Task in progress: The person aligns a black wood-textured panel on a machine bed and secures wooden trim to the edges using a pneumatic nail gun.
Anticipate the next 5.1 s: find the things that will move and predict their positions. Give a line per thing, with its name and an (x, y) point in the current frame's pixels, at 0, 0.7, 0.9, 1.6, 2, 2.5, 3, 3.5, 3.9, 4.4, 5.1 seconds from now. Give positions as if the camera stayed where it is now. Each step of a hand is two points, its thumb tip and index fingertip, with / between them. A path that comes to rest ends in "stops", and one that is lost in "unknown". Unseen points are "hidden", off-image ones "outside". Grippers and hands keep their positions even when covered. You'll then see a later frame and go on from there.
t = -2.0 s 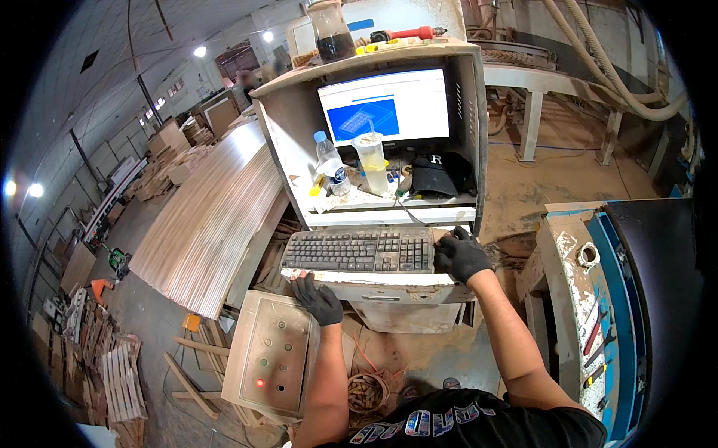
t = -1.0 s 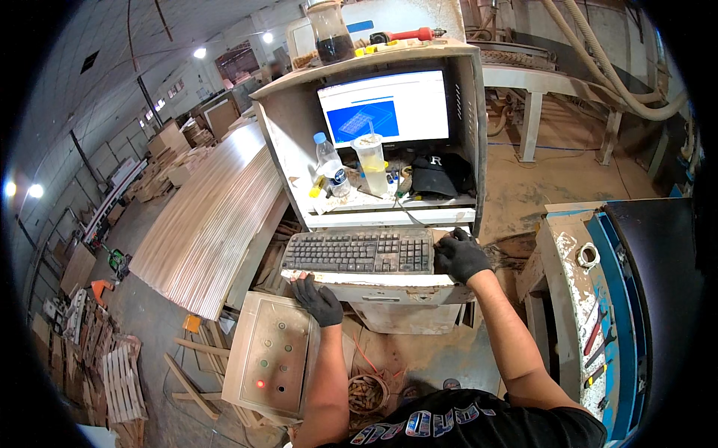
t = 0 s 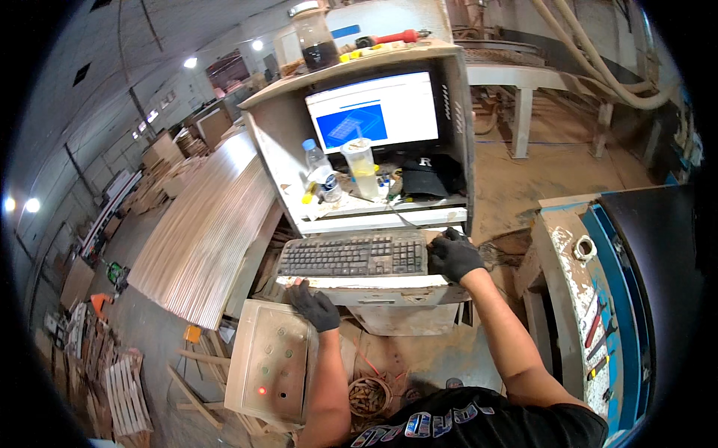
left hand: (316, 292)/(307, 281) (316, 285)/(304, 274) (303, 287)/(296, 279) (489, 334)/(488, 320) (640, 363)/(644, 351) (663, 348)/(662, 328) (651, 341)/(652, 325) (643, 333)/(634, 325) (665, 305)/(660, 295) unknown
right hand: (436, 256)/(434, 246) (439, 242)/(444, 229) (469, 273)/(475, 259) outside unknown

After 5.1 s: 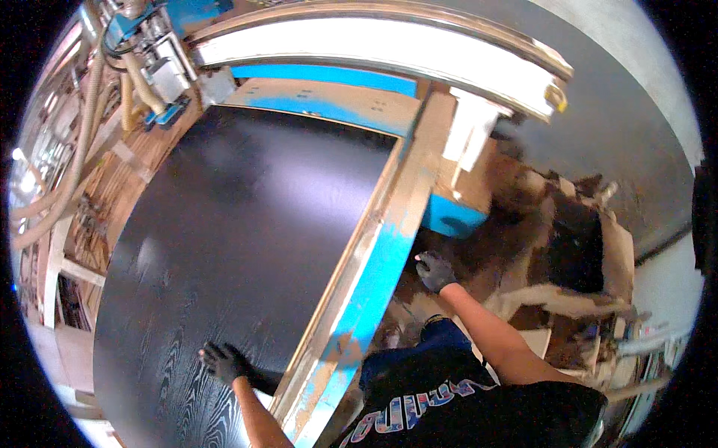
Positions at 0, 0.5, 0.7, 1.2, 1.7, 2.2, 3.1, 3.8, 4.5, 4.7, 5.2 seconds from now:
black wood-textured panel: (224, 263) (224, 263) (224, 263) (256, 177) (267, 184) (284, 176) (286, 178) (275, 185) (276, 187) (277, 187) (257, 210)
left hand: (224, 347)/(207, 344) (302, 310)/(275, 303) (304, 307)/(280, 300) (304, 310)/(279, 302) (300, 317)/(278, 308) (300, 309)/(279, 303) (298, 309)/(276, 304) (300, 308)/(278, 303) (301, 304)/(278, 301) (299, 309)/(278, 302) (301, 311)/(283, 302)
right hand: (417, 265)/(419, 258) (338, 140)/(335, 119) (360, 151)/(358, 129) (356, 150)/(351, 129) (322, 159)/(313, 136) (337, 175)/(332, 155) (379, 169)/(384, 153) (385, 167)/(391, 151) (384, 173)/(382, 154) (338, 197)/(336, 175) (285, 223)/(272, 209)

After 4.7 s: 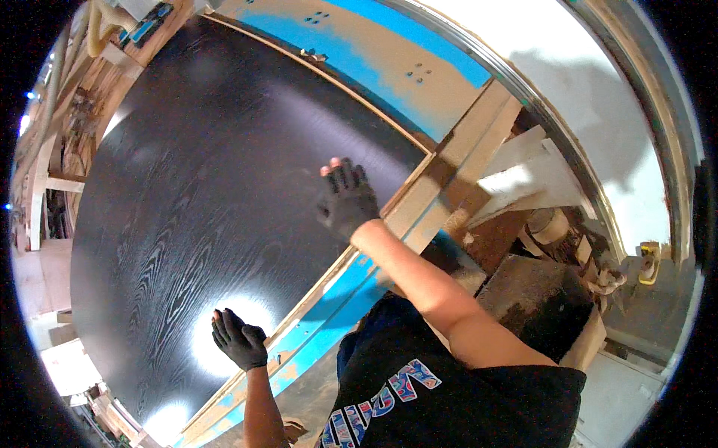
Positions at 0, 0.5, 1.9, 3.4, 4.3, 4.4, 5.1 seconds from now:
black wood-textured panel: (222, 207) (213, 228) (222, 227) (131, 308) stops
left hand: (244, 326)/(224, 312) (246, 329)/(230, 313) (241, 324)/(226, 310) (229, 331)/(214, 319) (383, 178)/(381, 152) (388, 176)/(384, 149) (370, 208)/(355, 188)
right hand: (318, 204)/(326, 169) (242, 225)/(230, 200) (276, 236)/(265, 209) (257, 311)/(241, 281) (208, 302)/(206, 290) (211, 301)/(209, 290) (262, 339)/(246, 322)

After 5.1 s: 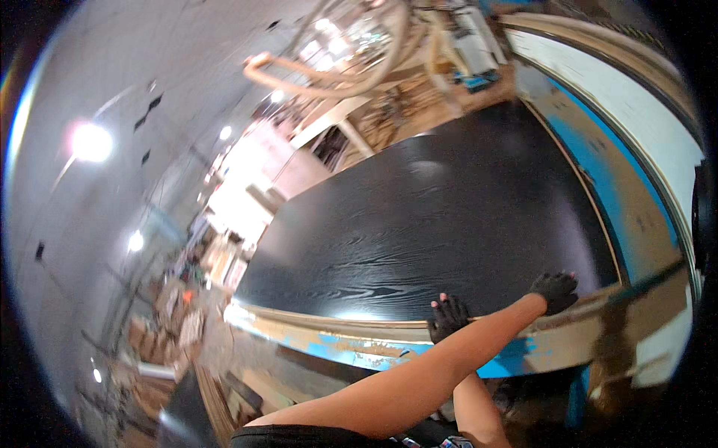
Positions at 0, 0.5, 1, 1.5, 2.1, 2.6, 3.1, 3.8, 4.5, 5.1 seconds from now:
left hand: (567, 294)/(567, 276) (319, 379)/(312, 377) outside (313, 410)/(317, 410) (306, 423)/(316, 428) (255, 371)/(261, 376) (243, 370)/(247, 374) (234, 335)/(237, 336) (247, 292)/(250, 294) (249, 271)/(252, 272)
right hand: (422, 323)/(427, 306) (463, 308)/(463, 299) (475, 270)/(487, 268) (353, 267)/(356, 252) (296, 277)/(297, 267) (281, 278)/(285, 271) (291, 268)/(296, 263) (277, 293)/(282, 288) (250, 249)/(251, 246) (215, 194)/(216, 191)

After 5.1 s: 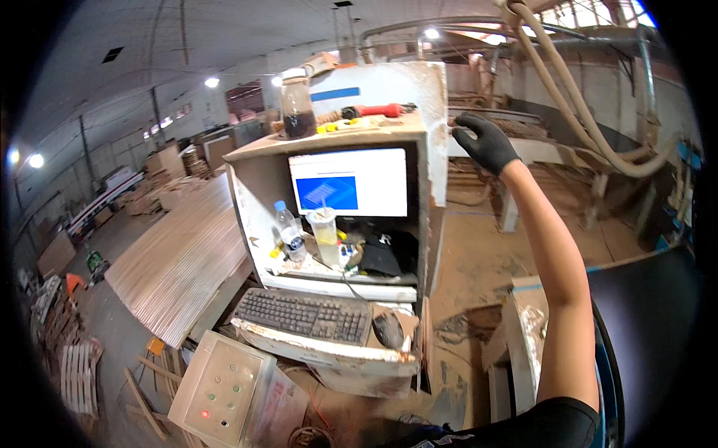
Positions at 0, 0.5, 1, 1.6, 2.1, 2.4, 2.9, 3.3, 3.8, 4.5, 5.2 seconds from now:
red pneumatic nail gun: (377, 111) (361, 112) hidden hidden hidden hidden hidden hidden hidden hidden hidden
left hand: (340, 415)/(340, 414) (331, 398)/(330, 399) (375, 439)/(376, 443) outside outside unknown
right hand: (456, 133)/(454, 125) (373, 112)/(374, 111) (364, 216)/(362, 214) (344, 356)/(343, 352) (297, 394)/(297, 388) (229, 413)/(228, 406) unknown

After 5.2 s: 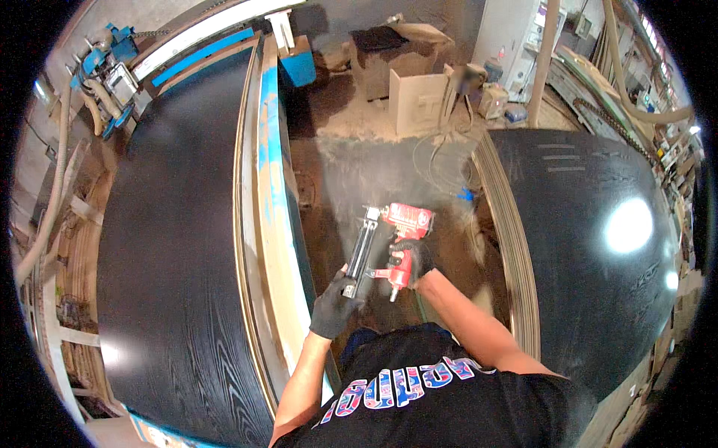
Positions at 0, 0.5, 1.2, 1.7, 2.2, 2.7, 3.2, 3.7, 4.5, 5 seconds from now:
red pneumatic nail gun: (390, 245) (374, 189) (398, 138) (430, 112) (447, 107) (449, 100) (449, 102) (448, 106) (453, 118) (459, 108)
left hand: (360, 302)/(351, 284) (341, 232)/(335, 217) (365, 153)/(362, 146) (394, 117)/(395, 116) (442, 97)/(445, 102) (450, 90)/(451, 97) (450, 93)/(448, 98) (450, 95)/(449, 102) (431, 106)/(435, 111) (438, 89)/(448, 99)
right hand: (399, 244)/(394, 238) (379, 184)/(383, 185) (405, 138)/(403, 141) (432, 111)/(434, 114) (447, 101)/(449, 103) (452, 99)/(454, 101) (453, 99)/(454, 103) (453, 103)/(453, 106) (467, 119)/(464, 119) (467, 116)/(464, 118)

